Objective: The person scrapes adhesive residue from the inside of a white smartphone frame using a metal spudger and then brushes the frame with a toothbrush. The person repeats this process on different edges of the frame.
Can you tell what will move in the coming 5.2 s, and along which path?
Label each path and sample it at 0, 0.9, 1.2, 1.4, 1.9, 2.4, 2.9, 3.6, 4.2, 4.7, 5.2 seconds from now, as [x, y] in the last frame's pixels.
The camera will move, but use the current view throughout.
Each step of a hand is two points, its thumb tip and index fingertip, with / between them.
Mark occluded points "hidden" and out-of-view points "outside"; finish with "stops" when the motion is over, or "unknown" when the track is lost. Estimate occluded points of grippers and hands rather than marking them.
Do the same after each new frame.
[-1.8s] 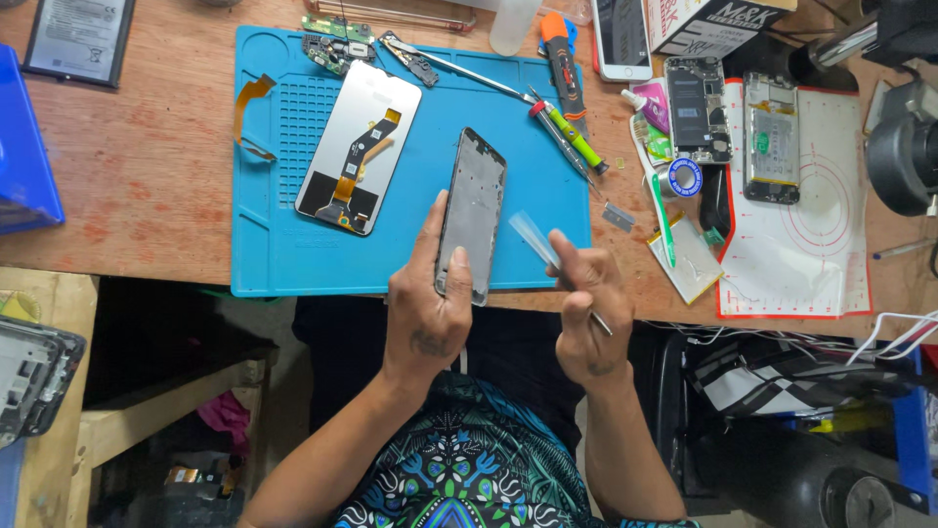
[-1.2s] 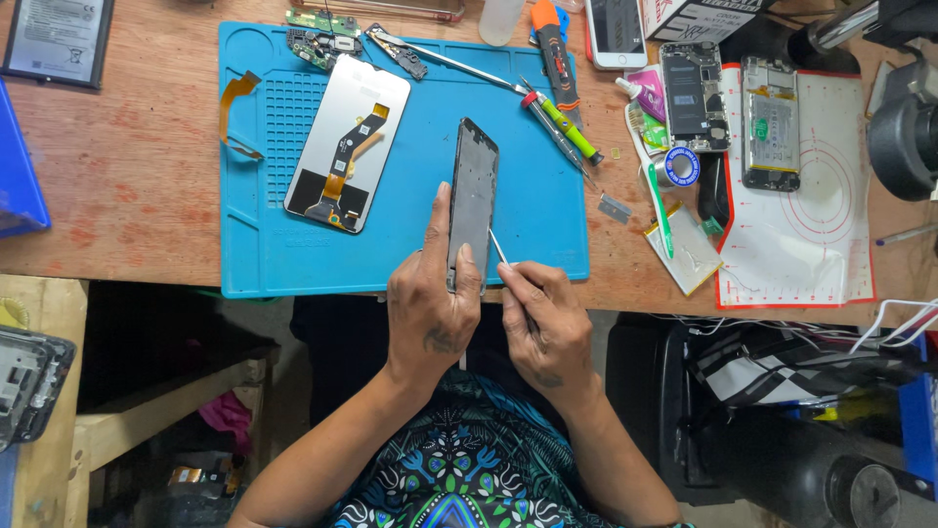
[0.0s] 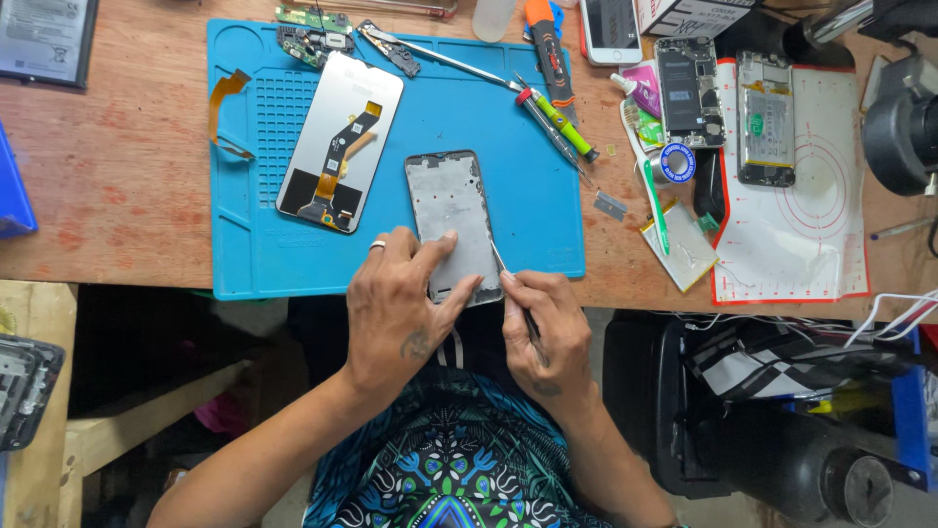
metal spudger (tweezers): [519, 304] [515, 294] [507, 277] [509, 282] [506, 283] [504, 280] [509, 289] [506, 285] [505, 290] [515, 279] [513, 272]
right hand: [510, 295]/[505, 274] [510, 290]/[502, 270] [504, 279]/[499, 261] [504, 286]/[499, 268] [502, 283]/[499, 265] [497, 276]/[493, 255] [501, 284]/[497, 266] [500, 284]/[495, 264] [499, 289]/[493, 271] [508, 272]/[502, 252] [506, 269]/[502, 249]

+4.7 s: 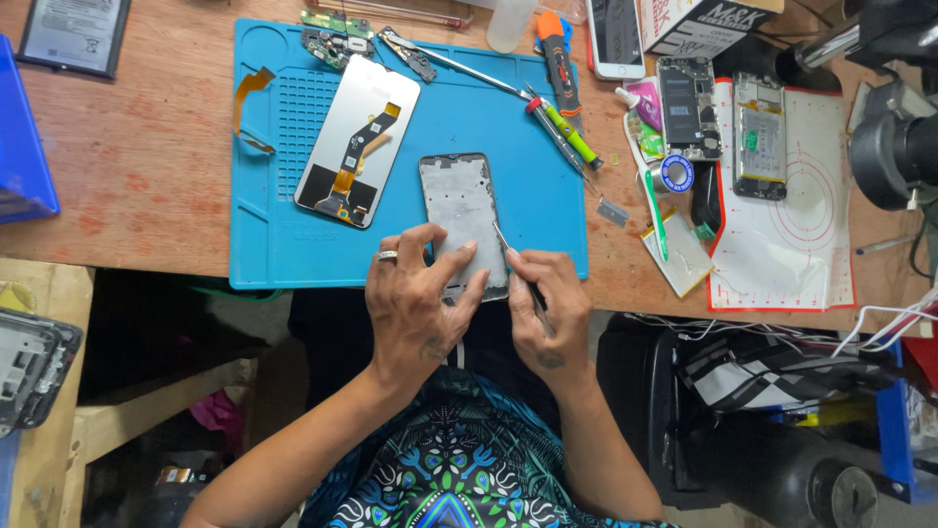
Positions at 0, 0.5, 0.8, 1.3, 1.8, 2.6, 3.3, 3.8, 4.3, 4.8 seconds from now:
gray-white smartphone frame: [465, 227] [465, 227] [464, 229] [470, 233] [474, 225] [470, 220] [442, 310] [463, 249] [454, 253] [454, 254]
metal spudger (tweezers): [525, 279] [523, 273] [511, 237] [529, 251] [577, 334] [541, 267] [596, 280] [534, 291] [570, 286] [554, 294]
left hand: [482, 278]/[467, 251] [484, 276]/[469, 249] [481, 277]/[469, 252] [481, 274]/[470, 244] [473, 337]/[457, 343] [453, 290]/[467, 311] [385, 262]/[372, 294] [469, 305]/[419, 181] [467, 279]/[443, 216] [471, 272]/[443, 210]
right hand: [518, 273]/[513, 253] [516, 269]/[513, 249] [507, 241]/[502, 216] [518, 247]/[511, 228] [594, 339]/[563, 335] [534, 282]/[526, 257] [578, 277]/[578, 255] [506, 291]/[514, 265] [561, 278]/[560, 252] [544, 286]/[538, 264]

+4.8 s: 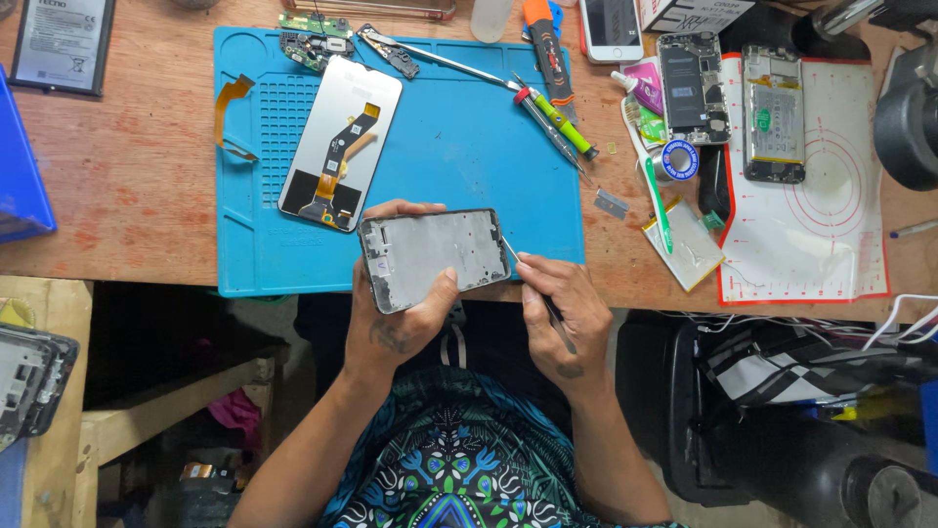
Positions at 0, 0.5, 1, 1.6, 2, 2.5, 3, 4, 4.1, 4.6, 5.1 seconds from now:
gray-white smartphone frame: [434, 257] [437, 257] [438, 257] [435, 256] [436, 254] [435, 252] [434, 253] [432, 242] [431, 241] [423, 242] [401, 243]
metal spudger (tweezers): [539, 295] [533, 283] [532, 288] [539, 273] [528, 266] [536, 268] [533, 261] [534, 263] [535, 265] [536, 291] [575, 275]
left hand: [450, 274]/[417, 212] [451, 273]/[424, 217] [451, 273]/[425, 218] [451, 272]/[425, 217] [452, 270]/[429, 215] [449, 271]/[423, 215] [450, 272]/[432, 221] [439, 266]/[423, 203] [436, 266]/[423, 205] [415, 236]/[428, 190] [388, 245]/[396, 181]
right hand: [530, 287]/[521, 264] [525, 272]/[520, 256] [522, 272]/[518, 256] [531, 259]/[523, 242] [522, 254]/[515, 235] [528, 256]/[517, 237] [526, 251]/[517, 235] [519, 253]/[514, 232] [523, 258]/[515, 236] [526, 277]/[516, 260] [571, 271]/[570, 251]

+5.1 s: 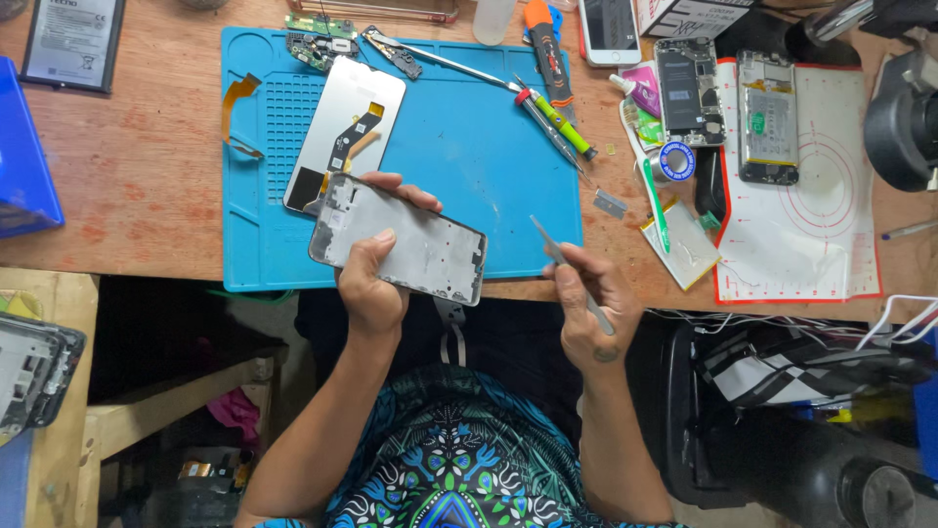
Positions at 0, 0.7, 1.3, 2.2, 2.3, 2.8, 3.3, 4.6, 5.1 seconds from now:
gray-white smartphone frame: [399, 242] [384, 240] [437, 206] [429, 208] [428, 207] [434, 200] [432, 200] [441, 208] [454, 194]
metal spudger (tweezers): [572, 274] [610, 265] [540, 288] [544, 292] [541, 290] [540, 284] [550, 276] [546, 273] [555, 298]
left hand: [386, 243]/[394, 181] [371, 243]/[365, 170] [441, 197]/[427, 116] [432, 201]/[420, 122] [431, 201]/[421, 123] [446, 181]/[426, 127] [426, 190]/[427, 123] [444, 185]/[444, 182] [443, 174]/[440, 179]
right hand: [567, 270]/[566, 251] [595, 260]/[596, 240] [532, 277]/[523, 260] [538, 271]/[528, 263] [538, 271]/[528, 263] [535, 266]/[523, 256] [540, 256]/[528, 249] [533, 262]/[525, 247] [547, 278]/[538, 270]

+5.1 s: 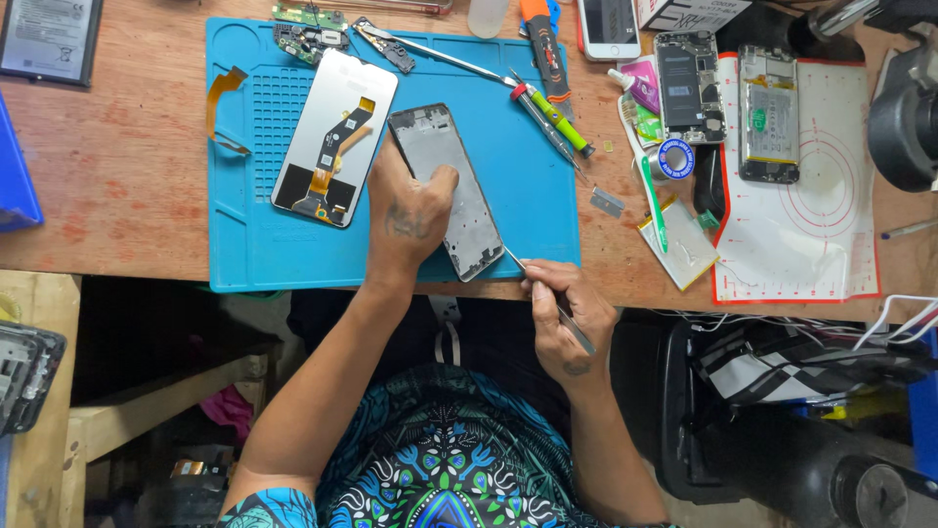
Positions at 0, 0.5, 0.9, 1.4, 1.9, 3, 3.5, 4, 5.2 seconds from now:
metal spudger (tweezers): [550, 299] [534, 291] [548, 303] [539, 297] [543, 300] [543, 298] [538, 292] [500, 216] [527, 270]
left hand: [437, 172]/[433, 177] [450, 168]/[417, 128] [444, 168]/[420, 135] [448, 165]/[409, 119] [441, 170]/[419, 140] [441, 174]/[401, 129] [435, 170]/[383, 107] [435, 163]/[392, 113] [429, 167]/[399, 119]
right hand: [541, 279]/[532, 270] [523, 271]/[521, 262] [538, 279]/[530, 270] [532, 276]/[527, 267] [536, 278]/[528, 269] [533, 276]/[522, 267] [528, 268]/[520, 258] [493, 204]/[486, 192] [518, 253]/[511, 242]

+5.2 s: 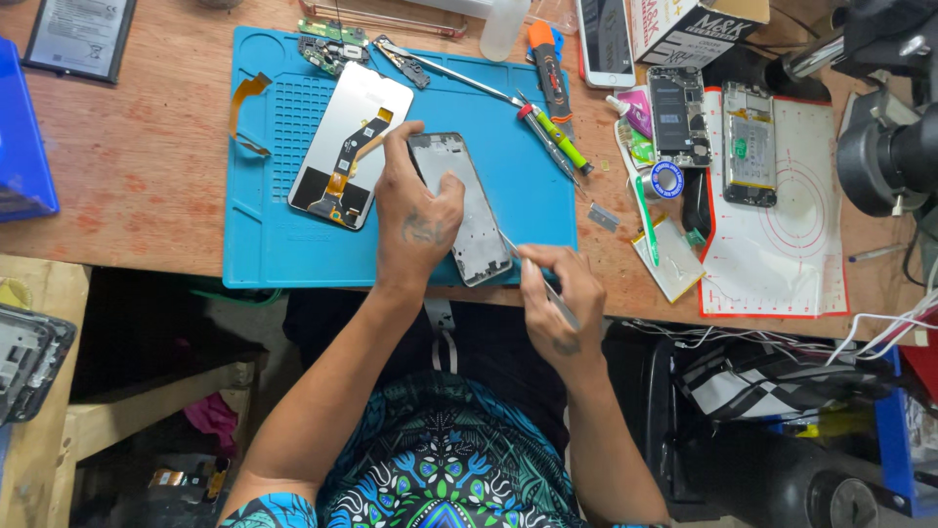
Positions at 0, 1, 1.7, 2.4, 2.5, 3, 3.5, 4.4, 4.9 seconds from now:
gray-white smartphone frame: [460, 207] [469, 213] [471, 225] stops
metal spudger (tweezers): [539, 277] [532, 286] [509, 218] [505, 200] [505, 206] [550, 307] [557, 310] [530, 252] [526, 248]
left hand: [447, 176]/[420, 129] [451, 165]/[439, 134] [442, 163]/[450, 151] stops
right hand: [531, 261]/[524, 250] [517, 271]/[517, 255] [497, 210]/[495, 191] [491, 191]/[490, 175] [495, 197]/[494, 182] [543, 294]/[539, 285] [547, 290]/[541, 284] [519, 234]/[514, 225] [514, 225]/[508, 216]

